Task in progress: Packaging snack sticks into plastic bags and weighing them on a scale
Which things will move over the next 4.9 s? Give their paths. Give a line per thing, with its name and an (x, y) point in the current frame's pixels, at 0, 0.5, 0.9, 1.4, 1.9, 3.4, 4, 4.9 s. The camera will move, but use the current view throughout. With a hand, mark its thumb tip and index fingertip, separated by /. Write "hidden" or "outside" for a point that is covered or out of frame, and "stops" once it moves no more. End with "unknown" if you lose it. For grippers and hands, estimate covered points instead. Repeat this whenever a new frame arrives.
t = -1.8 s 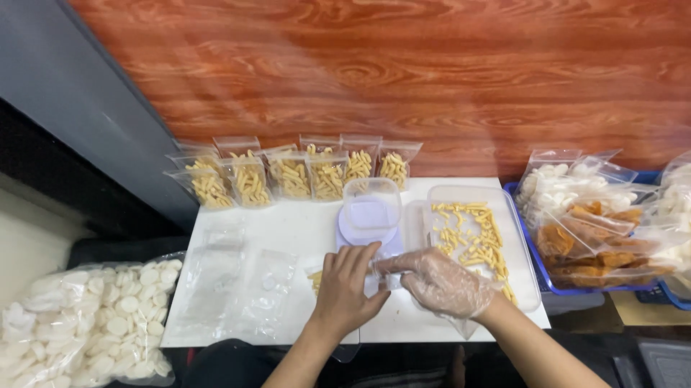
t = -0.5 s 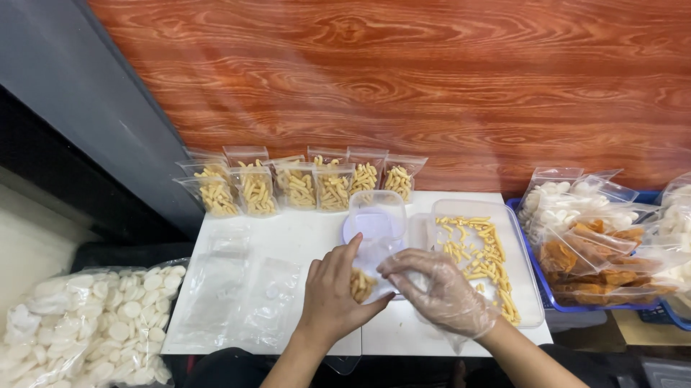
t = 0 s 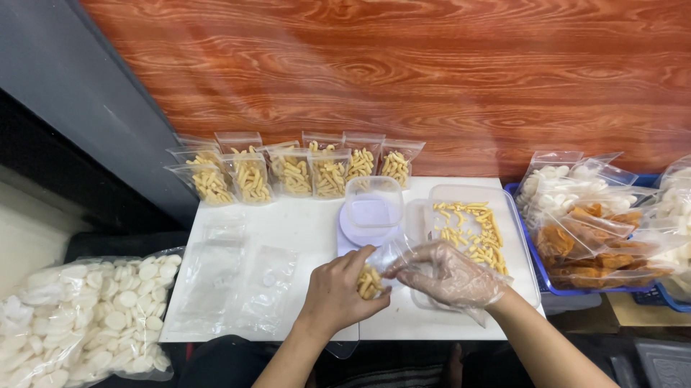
zip bag filled with snack sticks: (375, 276) (392, 194) (382, 202) (368, 215) (368, 215) (368, 215) (368, 214) (389, 277)
left hand: (387, 293)/(372, 250) (358, 252)/(325, 220) (396, 329)/(383, 307) (428, 341)/(420, 294) (428, 335)/(410, 296) (392, 252)/(354, 231) (393, 219)/(350, 195) (418, 289)/(398, 250)
right hand: (402, 274)/(386, 275) (432, 201)/(430, 199) (401, 201)/(401, 199) (426, 202)/(423, 212) (460, 226)/(453, 216) (465, 274)/(464, 274) (469, 251)/(464, 245) (416, 277)/(411, 268)

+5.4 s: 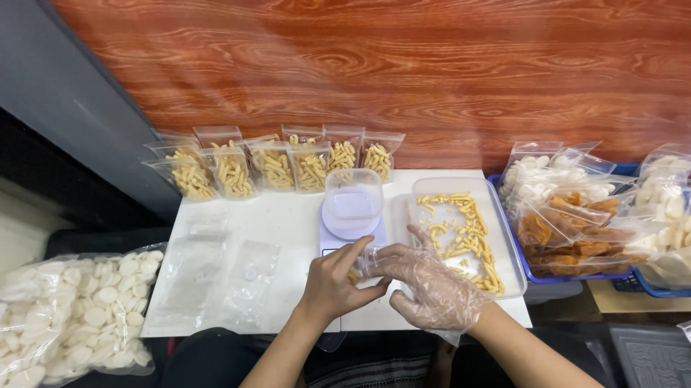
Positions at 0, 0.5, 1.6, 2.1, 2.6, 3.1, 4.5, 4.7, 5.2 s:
zip bag filled with snack sticks: (363, 268) (362, 270) (343, 204) (343, 204) (343, 204) (342, 194) (330, 282) (336, 270) (341, 270)
left hand: (389, 281)/(371, 239) (387, 278)/(366, 238) (386, 318)/(376, 298) (380, 332)/(369, 308) (392, 368)/(374, 349) (388, 333)/(378, 316) (326, 237)/(330, 242) (316, 231)/(322, 233) (323, 235)/(328, 240)
right hand: (400, 294)/(365, 274) (370, 280)/(368, 272) (376, 202)/(369, 198) (406, 183)/(396, 179) (380, 200)/(374, 201) (345, 205)/(345, 201) (347, 239)/(353, 252) (353, 228)/(361, 243) (359, 237)/(360, 242)

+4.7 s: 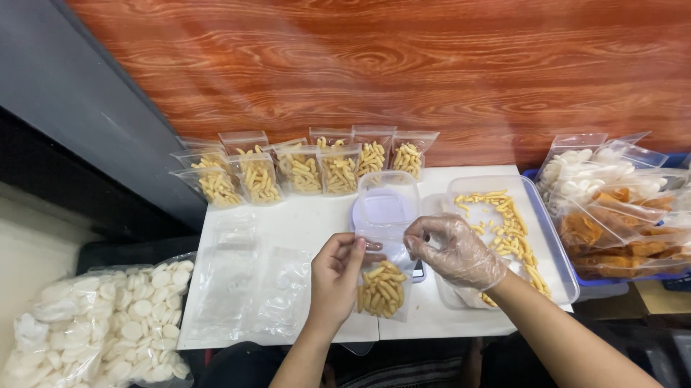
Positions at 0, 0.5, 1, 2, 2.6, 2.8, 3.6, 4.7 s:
zip bag filled with snack sticks: (382, 280) (387, 280) (383, 285) (374, 285) (357, 287) (341, 265) (291, 184) (295, 181)
left hand: (364, 241)/(368, 243) (372, 246)/(376, 251) (386, 258)/(388, 265) (383, 258)/(383, 267) (360, 253)/(367, 266) (320, 240)/(312, 220) (189, 227)/(213, 220) (193, 223)/(217, 219)
right hand: (404, 239)/(412, 254) (410, 247)/(410, 252) (392, 261)/(392, 264) (397, 265)/(400, 270) (374, 270)/(369, 263) (356, 238)/(348, 231) (294, 174)/(296, 168) (298, 165)/(298, 152)

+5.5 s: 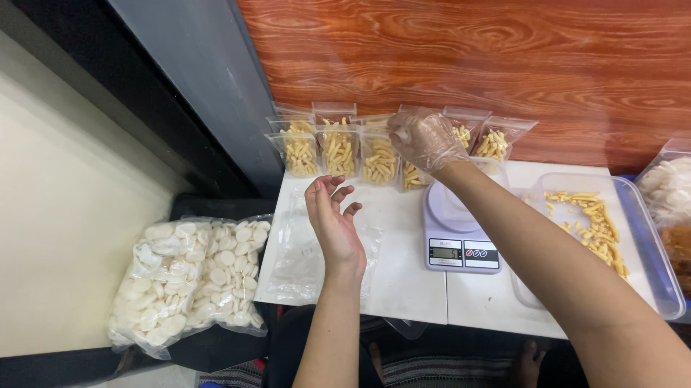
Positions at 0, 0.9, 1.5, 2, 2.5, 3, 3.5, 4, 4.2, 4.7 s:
clear zip bag with round sticker: (367, 262) (363, 272) (367, 267) (450, 371) outside outside (581, 360) (619, 299) (611, 288) (620, 246)
left hand: (317, 182)/(330, 181) (299, 185)/(314, 180) (314, 184)/(325, 182) (434, 224)/(435, 248) (535, 377)/(596, 330) (578, 352)/(599, 295) (612, 339)/(609, 270) (638, 302)/(617, 258) (621, 301)/(628, 247) (611, 252)/(620, 205)
right hand: (391, 138)/(391, 129) (359, 289)/(364, 258) (374, 297)/(366, 277) (461, 335)/(453, 336) (563, 347)/(540, 338) (650, 336)/(634, 326) (636, 325)/(621, 323) (639, 298)/(615, 293) (642, 276)/(586, 267) (611, 249)/(587, 251)

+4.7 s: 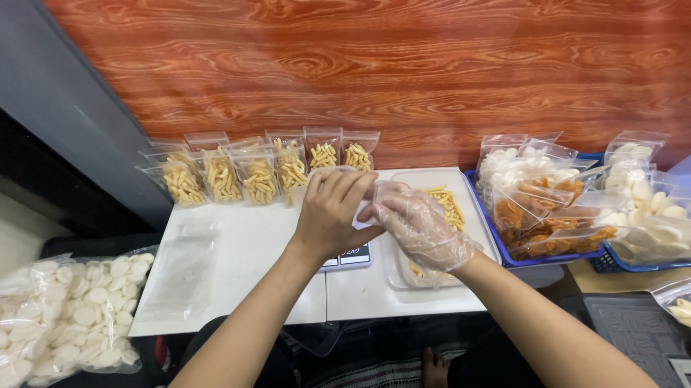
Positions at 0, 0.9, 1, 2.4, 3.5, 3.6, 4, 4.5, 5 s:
clear zip bag with round sticker: (362, 205) (354, 240) (355, 241) (374, 273) (398, 320) (400, 315) (400, 322) (394, 310) (393, 311)
large clear tub of snack sticks: (436, 226) (436, 226) (436, 226) (433, 186) (435, 189) (433, 183) (437, 214) (429, 225) (427, 229)
left hand: (390, 219)/(377, 178) (373, 261)/(363, 228) (372, 262)/(362, 228) (388, 300)/(379, 264) (400, 347)/(392, 308) (399, 347)/(392, 309) (399, 351)/(391, 311) (395, 339)/(389, 297) (393, 337)/(388, 298)
right hand: (368, 211)/(361, 218) (412, 218)/(398, 215) (414, 212)/(400, 215) (479, 156)/(482, 140) (485, 159)/(491, 141) (482, 159)/(489, 145) (470, 168)/(473, 170) (453, 188)/(453, 173) (451, 191)/(450, 176)

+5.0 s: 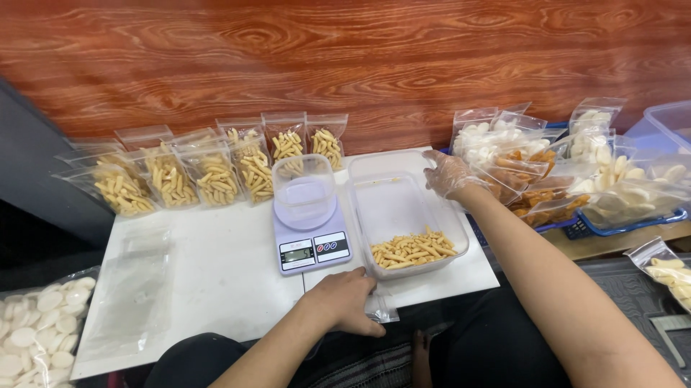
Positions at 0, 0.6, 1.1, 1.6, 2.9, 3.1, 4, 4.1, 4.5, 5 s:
clear zip bag with round sticker: (379, 306) (380, 307) (329, 218) (321, 214) (368, 242) (367, 242) (380, 234) stops
left hand: (383, 335)/(372, 292) (383, 337)/(373, 287) (358, 240)/(340, 207) (353, 230)/(323, 186) (402, 235)/(381, 210) (403, 235)/(384, 217) (415, 241)/(379, 209) stops
right hand: (428, 169)/(424, 154) (422, 159)/(432, 147) (389, 212)/(390, 207) (387, 259)/(384, 228) (400, 199)/(396, 200) (402, 197)/(399, 202) (388, 164)/(390, 178) (393, 161)/(392, 181) (392, 161)/(395, 186) (403, 170)/(410, 200)

